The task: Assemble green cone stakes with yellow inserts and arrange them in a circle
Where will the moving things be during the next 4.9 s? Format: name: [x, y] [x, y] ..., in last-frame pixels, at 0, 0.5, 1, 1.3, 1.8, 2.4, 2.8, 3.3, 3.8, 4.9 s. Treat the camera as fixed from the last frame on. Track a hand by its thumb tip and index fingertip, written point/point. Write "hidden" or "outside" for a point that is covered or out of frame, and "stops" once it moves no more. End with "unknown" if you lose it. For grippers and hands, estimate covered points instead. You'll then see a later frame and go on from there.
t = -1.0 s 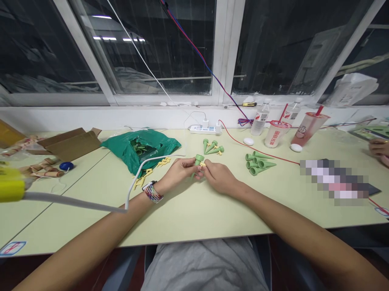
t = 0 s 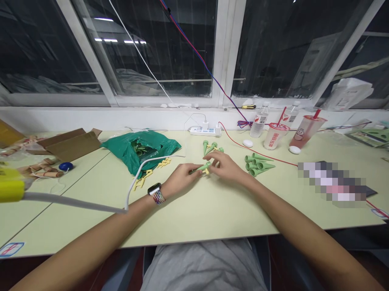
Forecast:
green cone stake with yellow insert: [205, 167] [210, 164] [215, 158] stops
green cone stake: [260, 157] [260, 157] [260, 157] [260, 157] [260, 157] [257, 155] [256, 155] [202, 160] [173, 150] [149, 139]
left hand: [203, 170]/[206, 172] [196, 169]/[200, 166] [194, 170]/[198, 169] [194, 170]/[198, 170] [194, 170]/[198, 170] [195, 170]/[198, 171] [194, 171]/[198, 171] [202, 166]/[201, 158] [180, 147]/[177, 140] [149, 131]/[162, 127]
right hand: [210, 167]/[205, 161] [220, 165]/[214, 162] [223, 160]/[220, 158] [223, 160]/[220, 157] [223, 160]/[221, 157] [257, 154]/[255, 152] [258, 156]/[254, 152] [201, 155]/[206, 150] [186, 164]/[186, 162] [161, 179]/[156, 178]

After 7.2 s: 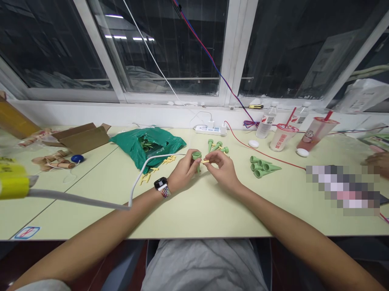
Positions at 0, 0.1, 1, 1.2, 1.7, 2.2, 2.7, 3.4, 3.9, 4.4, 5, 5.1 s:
green cone stake: [197, 158] [198, 158] [198, 159] [199, 159] [200, 164] [200, 163] [200, 165] [202, 166] [197, 164] [193, 174] stops
yellow plastic insert: [205, 162] [204, 163] [207, 160] [207, 160] [206, 161] [206, 162] [206, 162] [206, 162] [202, 160] [197, 170] stops
left hand: [201, 159]/[201, 156] [202, 159]/[202, 157] [200, 160]/[204, 154] [201, 160]/[205, 156] [199, 157]/[202, 160] [201, 160]/[203, 161] [201, 159]/[203, 161] [204, 157]/[206, 161] [199, 150]/[206, 155] [193, 152]/[205, 153] [197, 154]/[209, 154] [197, 154]/[209, 155]
right hand: [205, 164]/[207, 160] [204, 165]/[205, 161] [207, 161]/[208, 158] [208, 160]/[208, 157] [207, 161]/[207, 159] [205, 162]/[208, 159] [205, 161]/[208, 159] [208, 159]/[210, 158] [205, 160]/[208, 161] [198, 171]/[198, 171] stops

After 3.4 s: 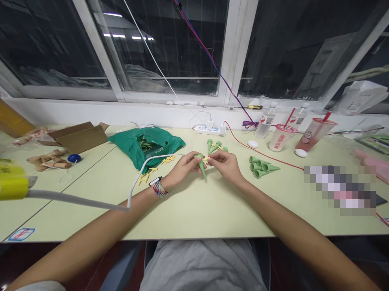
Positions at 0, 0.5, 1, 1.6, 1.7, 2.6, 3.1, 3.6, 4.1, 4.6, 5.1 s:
green cone stake: [201, 166] [196, 164] [192, 174] [194, 175] [194, 175] [200, 163] [191, 154] [167, 138] [165, 139] [184, 150] [199, 167]
yellow plastic insert: [205, 162] [201, 160] [196, 170] [197, 170] [197, 170] [204, 160] [196, 150] [170, 134] [170, 134] [188, 145] [204, 163]
small yellow valve piece: hidden hidden hidden hidden hidden hidden hidden hidden hidden [185, 169] [214, 161]
left hand: [203, 157]/[204, 161] [198, 150]/[205, 156] [192, 152]/[203, 153] [196, 154]/[207, 154] [196, 154]/[208, 155] [199, 150]/[202, 152] [194, 149]/[192, 148] [167, 132]/[171, 127] [166, 132]/[171, 128] [185, 144]/[185, 140] [202, 162]/[203, 156]
right hand: [207, 159]/[208, 158] [204, 160]/[207, 161] [197, 171]/[197, 171] [196, 171]/[198, 172] [196, 171]/[198, 172] [203, 159]/[208, 159] [203, 163]/[204, 161] [178, 172]/[175, 162] [176, 166]/[172, 162] [188, 171]/[185, 172] [215, 156]/[216, 162]

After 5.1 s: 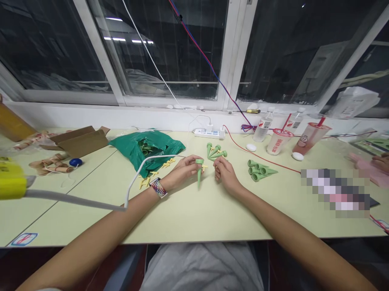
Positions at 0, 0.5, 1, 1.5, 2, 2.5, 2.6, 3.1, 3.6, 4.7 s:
left hand: [203, 166]/[203, 160] [204, 166]/[204, 163] [203, 166]/[203, 162] [203, 166]/[202, 163] [203, 165]/[200, 167] [205, 170]/[205, 164] [206, 170]/[206, 163] [207, 170]/[207, 162] stops
right hand: [215, 160]/[217, 166] [217, 168]/[214, 167] [210, 167]/[211, 165] [209, 166]/[209, 166] [208, 168]/[207, 168] [208, 168]/[208, 168] [207, 168]/[209, 170] [209, 169]/[210, 169] [210, 166]/[215, 176] [208, 168]/[213, 175]

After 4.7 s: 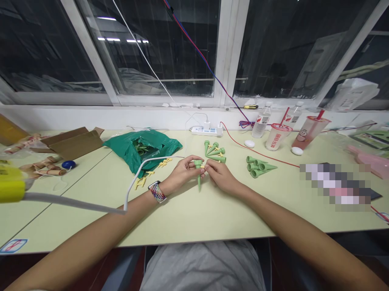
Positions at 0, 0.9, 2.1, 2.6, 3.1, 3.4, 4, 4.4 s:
left hand: [206, 170]/[204, 161] [205, 169]/[202, 171] [207, 170]/[206, 159] [206, 172]/[205, 166] [206, 174]/[207, 167] [203, 171]/[205, 161] [204, 167]/[205, 157] [203, 168]/[207, 166]
right hand: [205, 166]/[210, 173] [206, 168]/[208, 172] [208, 168]/[217, 173] [206, 171]/[208, 175] [205, 173]/[204, 181] [205, 170]/[213, 174] [206, 163]/[209, 172] [206, 166]/[209, 175]

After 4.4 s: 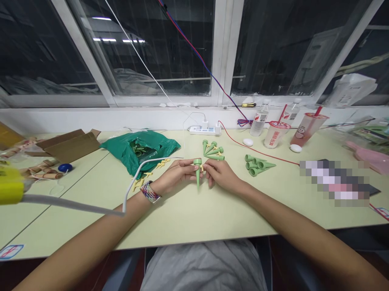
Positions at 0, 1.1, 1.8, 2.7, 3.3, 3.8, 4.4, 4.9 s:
green cone stake: [198, 172] [200, 172] [206, 171] [210, 162] stops
yellow plastic insert: [202, 168] [201, 172] [204, 176] [208, 167] stops
left hand: [202, 168]/[205, 165] [205, 169]/[208, 175] [200, 166]/[201, 167] [194, 166]/[198, 165] [194, 167]/[198, 166] [199, 165]/[201, 157] [201, 154]/[206, 149] [202, 153]/[206, 150]
right hand: [204, 165]/[207, 175] [217, 157]/[215, 158] [211, 177]/[212, 173] [213, 167]/[216, 167] [214, 167]/[216, 165] [222, 156]/[218, 153] [220, 153]/[217, 149] [220, 153]/[217, 150]

